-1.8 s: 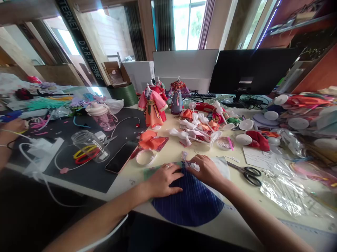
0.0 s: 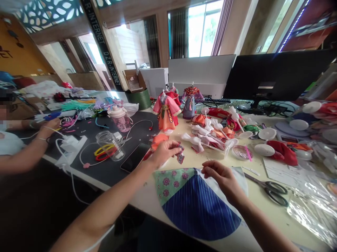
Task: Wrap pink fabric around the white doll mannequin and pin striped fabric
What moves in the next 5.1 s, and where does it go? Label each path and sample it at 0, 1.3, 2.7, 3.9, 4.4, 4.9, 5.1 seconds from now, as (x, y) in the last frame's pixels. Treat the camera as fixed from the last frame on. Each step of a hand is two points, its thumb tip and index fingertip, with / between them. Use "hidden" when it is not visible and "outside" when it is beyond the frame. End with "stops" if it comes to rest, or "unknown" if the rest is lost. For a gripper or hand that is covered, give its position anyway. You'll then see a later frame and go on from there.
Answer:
white doll mannequin: (193, 140) (193, 140) (193, 140) (201, 129) (212, 127) (204, 134) (203, 134)
pink patterned fabric band: (197, 148) (197, 148) (197, 148) (207, 143) (175, 138) (170, 141) (175, 142)
small patterned fabric scrap: (180, 155) (109, 147) hidden hidden hidden hidden hidden
left hand: (183, 149)/(182, 150) (120, 149)/(93, 141) (204, 166)/(208, 163) (219, 145)/(215, 146) (176, 132)/(176, 134) (171, 137)/(172, 138) (176, 138)/(178, 139)
right hand: (205, 166)/(203, 167) (234, 165)/(231, 164) (213, 149)/(207, 146) (218, 146)/(215, 146) (209, 146)/(209, 146) (197, 150)/(197, 151) (197, 150)/(197, 151)

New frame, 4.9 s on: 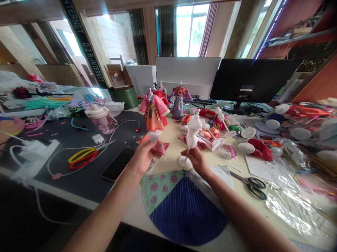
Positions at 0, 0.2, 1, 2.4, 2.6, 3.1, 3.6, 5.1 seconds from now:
pink patterned fabric band: (157, 144) (164, 145) (169, 151) (197, 173) (195, 170) (196, 170) (201, 149) (198, 130)
left hand: (159, 140)/(160, 141) (164, 141)/(166, 142) (169, 147)/(172, 147) (189, 162)/(187, 166) (186, 157)/(184, 162) (186, 158)/(187, 162) (188, 141)/(186, 141) (189, 122)/(187, 122)
right hand: (186, 152)/(186, 153) (186, 152)/(186, 152) (190, 155)/(189, 150) (205, 169)/(207, 172) (209, 172)/(209, 169) (212, 167)/(212, 171) (219, 147)/(219, 147) (213, 126)/(212, 129)

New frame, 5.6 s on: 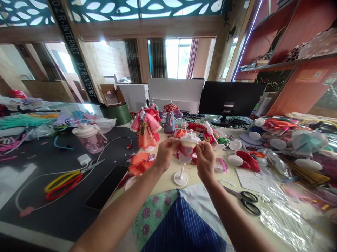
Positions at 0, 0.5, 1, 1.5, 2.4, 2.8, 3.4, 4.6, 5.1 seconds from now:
white doll mannequin: (186, 151) (187, 151) (187, 153) (184, 156) (182, 158) (183, 157) (178, 155) stops
pink patterned fabric band: (187, 149) (187, 150) (188, 152) (184, 156) (181, 158) (182, 159) (179, 158) (186, 159) (185, 159)
left hand: (182, 142)/(181, 141) (185, 142)/(184, 143) (188, 145)/(187, 145) (189, 150)/(193, 141) (190, 152)/(190, 146) (192, 152)/(194, 144) (183, 159)/(178, 142) (181, 159)/(181, 147) (182, 159)/(181, 146)
right hand: (196, 144)/(196, 147) (194, 145)/(195, 147) (193, 146)/(195, 148) (191, 151)/(189, 151) (187, 154)/(187, 155) (188, 154)/(188, 156) (185, 156)/(186, 159) (185, 159)/(187, 158) (186, 160)/(187, 159)

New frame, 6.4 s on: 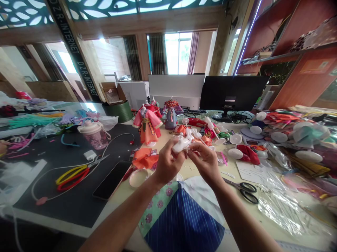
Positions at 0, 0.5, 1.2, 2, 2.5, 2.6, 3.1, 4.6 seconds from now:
right hand: (187, 151)/(188, 152) (196, 149)/(197, 153) (199, 151)/(199, 155) (196, 156)/(196, 158) (191, 157)/(191, 158) (191, 157)/(191, 158) (191, 156)/(191, 156) (191, 160)/(185, 154)

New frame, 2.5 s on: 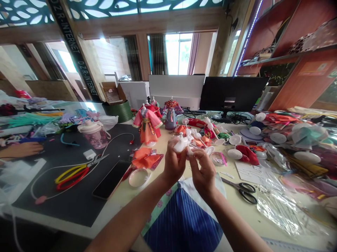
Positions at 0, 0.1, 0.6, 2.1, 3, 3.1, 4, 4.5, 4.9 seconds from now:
pink patterned fabric band: (189, 151) (189, 151) (188, 151) (183, 155) hidden hidden (180, 153) (180, 155) (178, 156)
thin white stick: (227, 175) (227, 175) (227, 175) (227, 175) (227, 175) (231, 176) (200, 159) (191, 154) (191, 154)
right hand: (191, 156)/(190, 157) (191, 157)/(190, 158) (190, 156)/(190, 156) (191, 160)/(184, 153) (235, 174)/(235, 180) (234, 175)/(235, 180) (204, 165)/(202, 165) (193, 157)/(189, 161) (188, 155)/(184, 156)

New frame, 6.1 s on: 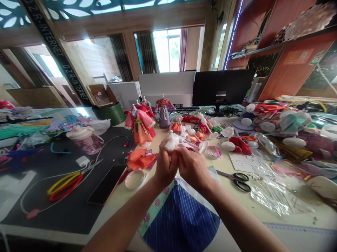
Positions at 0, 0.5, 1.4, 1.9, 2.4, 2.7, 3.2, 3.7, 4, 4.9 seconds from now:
thin white stick: (179, 153) (181, 153) (182, 154) (182, 153) (182, 153) (182, 154) (201, 158) hidden hidden hidden
right hand: (179, 154)/(176, 155) (186, 156)/(183, 154) (187, 156)/(182, 153) (183, 155)/(179, 152) (186, 156)/(182, 153) (187, 156)/(183, 154) (207, 162)/(204, 158) (227, 174)/(226, 176) (198, 159)/(197, 149) (180, 140)/(173, 137)

